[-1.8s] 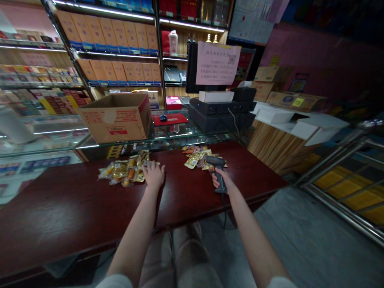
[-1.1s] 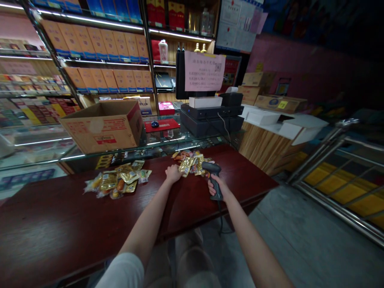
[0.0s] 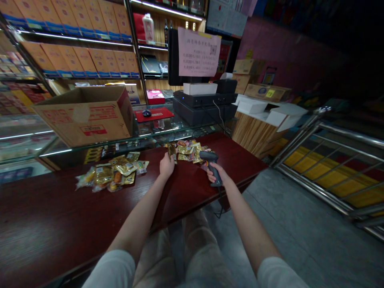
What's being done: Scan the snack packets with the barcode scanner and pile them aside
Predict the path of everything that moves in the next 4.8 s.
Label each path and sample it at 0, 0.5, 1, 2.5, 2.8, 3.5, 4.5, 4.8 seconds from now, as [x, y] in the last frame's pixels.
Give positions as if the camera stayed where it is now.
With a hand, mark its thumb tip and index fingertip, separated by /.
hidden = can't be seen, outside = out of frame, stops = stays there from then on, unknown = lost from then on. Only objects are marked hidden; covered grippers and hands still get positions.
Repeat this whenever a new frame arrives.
gray handheld barcode scanner: [212, 164] [212, 164] [212, 164] [194, 171] [199, 165] [211, 161] [203, 165] [191, 168]
gold foil snack packet: [172, 151] [147, 162] [141, 168] hidden hidden hidden hidden hidden
orange sausage snack packet: hidden [172, 152] [172, 152] [160, 153] [130, 162] [135, 165] stops
gold foil snack packet: hidden hidden hidden hidden hidden [183, 150] [169, 159] [169, 159]
left hand: [171, 156]/[170, 153] [155, 168]/[156, 162] [170, 156]/[164, 154] [156, 157]/[161, 155] [143, 160]/[141, 159] [178, 155]/[178, 147] [170, 166]/[163, 154] [169, 167]/[162, 155]
right hand: [209, 163]/[205, 165] [208, 163]/[205, 165] [208, 163]/[205, 165] [191, 169]/[188, 171] [196, 164]/[194, 166] [208, 159]/[205, 162] [199, 163]/[199, 167] [187, 167]/[185, 170]

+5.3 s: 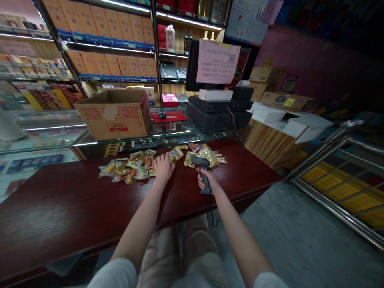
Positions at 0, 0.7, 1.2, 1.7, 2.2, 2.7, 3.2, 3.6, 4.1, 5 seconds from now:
gray handheld barcode scanner: [203, 170] [219, 167] stops
gold foil snack packet: [190, 161] [190, 161] [191, 161] [189, 159] [191, 160] [173, 165] [157, 160] [157, 164] stops
small yellow-green snack packet: [182, 147] [182, 147] [182, 147] [182, 147] [182, 147] [182, 147] [182, 147] [183, 146] [188, 157] [191, 160]
left hand: [173, 164]/[168, 153] [173, 161]/[168, 159] [190, 167]/[184, 163] [188, 164]/[187, 161] [189, 165]/[190, 161] [165, 167]/[164, 162] [172, 163]/[166, 163] [182, 151]/[183, 147] [185, 160]/[186, 161] [187, 165]/[189, 167]
right hand: [200, 169]/[198, 170] [216, 165]/[214, 167] [217, 164]/[214, 167] [215, 167]/[211, 169] stops

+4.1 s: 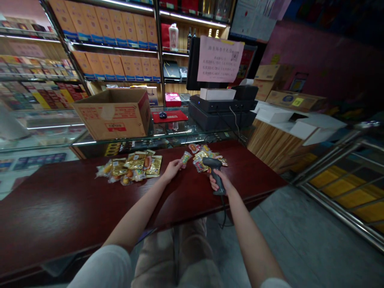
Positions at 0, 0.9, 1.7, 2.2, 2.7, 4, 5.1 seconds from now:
gray handheld barcode scanner: [215, 171] [216, 170] [218, 170] [219, 169] [218, 168] [211, 175] [225, 170]
small yellow-green snack packet: [186, 158] [188, 162] [141, 153] hidden hidden hidden hidden
red sausage snack packet: [194, 148] [194, 148] [194, 148] [194, 148] [188, 152] [168, 159] [155, 163]
small magenta snack packet: [199, 166] [199, 166] [199, 166] [199, 166] [199, 166] [199, 166] [189, 161]
left hand: [183, 161]/[185, 162] [185, 167]/[187, 169] [150, 158]/[149, 154] [199, 149]/[191, 145] [188, 148]/[190, 151] [171, 160]/[169, 157] [192, 166]/[189, 156]
right hand: [213, 170]/[209, 172] [213, 170]/[210, 173] [216, 169]/[214, 171] [216, 166]/[215, 172] [216, 166]/[213, 170] [208, 173]/[206, 174] [222, 167]/[219, 170]

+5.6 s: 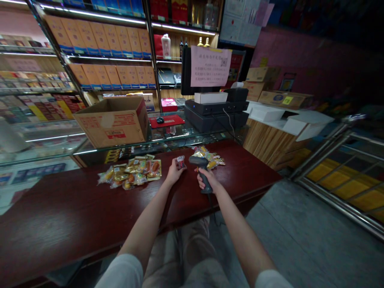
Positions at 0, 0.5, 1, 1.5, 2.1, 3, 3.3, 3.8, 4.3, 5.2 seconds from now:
gray handheld barcode scanner: [202, 170] [204, 170] [226, 170] [228, 168] [228, 168] [191, 171] [215, 168] [227, 170] [226, 170] [189, 174]
small magenta snack packet: [181, 163] [182, 163] [159, 163] [161, 164] [161, 164] hidden hidden hidden hidden hidden
gold foil snack packet: [200, 161] [200, 161] [200, 161] [200, 161] [188, 158] [169, 166] [166, 168] stops
gold foil snack packet: hidden hidden hidden hidden [204, 163] [204, 163] [204, 163] [204, 163] [196, 159] [160, 166]
left hand: [186, 168]/[181, 160] [185, 168]/[184, 163] [159, 167]/[156, 163] [202, 164]/[193, 161] [189, 165]/[187, 160] [170, 172]/[168, 161] [168, 170]/[163, 161] [203, 164]/[193, 158] [192, 160]/[186, 156] [156, 157]/[165, 157]
right hand: [199, 169]/[196, 171] [200, 169]/[200, 171] [224, 167]/[221, 169] [226, 166]/[223, 168] [226, 165]/[223, 168] [185, 171]/[186, 173] [210, 167]/[212, 170] [223, 168]/[223, 172] [223, 168]/[222, 171] [186, 174]/[184, 175]

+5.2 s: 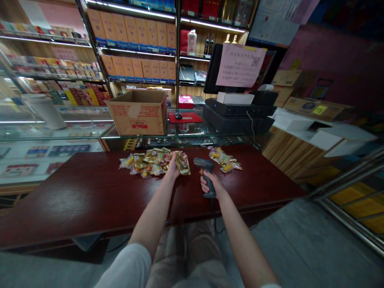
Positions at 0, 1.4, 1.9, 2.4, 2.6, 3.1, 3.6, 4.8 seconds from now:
gray handheld barcode scanner: [206, 173] [243, 171] [242, 171] [221, 171] [221, 171] [223, 171] [243, 170] [244, 169]
gold foil snack packet: [178, 160] [177, 162] [177, 162] [177, 162] [177, 162] [177, 162] [171, 162] [166, 160]
small green snack packet: hidden [213, 150] [211, 155] [199, 156] [201, 158] [202, 159] [183, 157] hidden
gold foil snack packet: hidden hidden hidden hidden hidden hidden [223, 158] [214, 159]
left hand: [174, 151]/[183, 152] [213, 159]/[216, 152] [209, 155]/[210, 158] [201, 162]/[200, 158] [201, 163]/[202, 158] [200, 164]/[203, 159] [196, 165]/[198, 158] [210, 159]/[208, 162]
right hand: [203, 172]/[201, 173] [240, 168]/[237, 170] [240, 167]/[237, 170] [218, 170]/[215, 170] [218, 169]/[214, 170] [220, 170]/[216, 170] [240, 167]/[239, 170] [241, 167]/[240, 171]

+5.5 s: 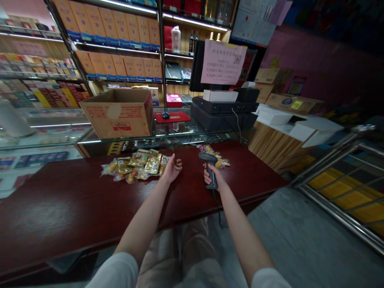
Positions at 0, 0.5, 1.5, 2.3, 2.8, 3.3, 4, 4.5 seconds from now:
gray handheld barcode scanner: [210, 166] [206, 170] [231, 167] [231, 166] [215, 166] [224, 166] [232, 165] [232, 165]
gold foil snack packet: [176, 161] [179, 157] [168, 162] stops
small green snack packet: hidden hidden [206, 153] [197, 153] [194, 158] [181, 157] [176, 161] [176, 161]
left hand: [176, 154]/[179, 157] [178, 155]/[184, 152] [188, 158]/[186, 154] [199, 155]/[199, 152] [190, 162]/[191, 158] [182, 159]/[180, 156] [200, 152]/[198, 147] [205, 151]/[200, 146]
right hand: [208, 165]/[204, 166] [203, 170]/[200, 172] [228, 164]/[228, 169] [229, 163]/[228, 168] [209, 165]/[208, 167] [219, 165]/[218, 167] [230, 162]/[228, 165] [230, 162]/[228, 166]

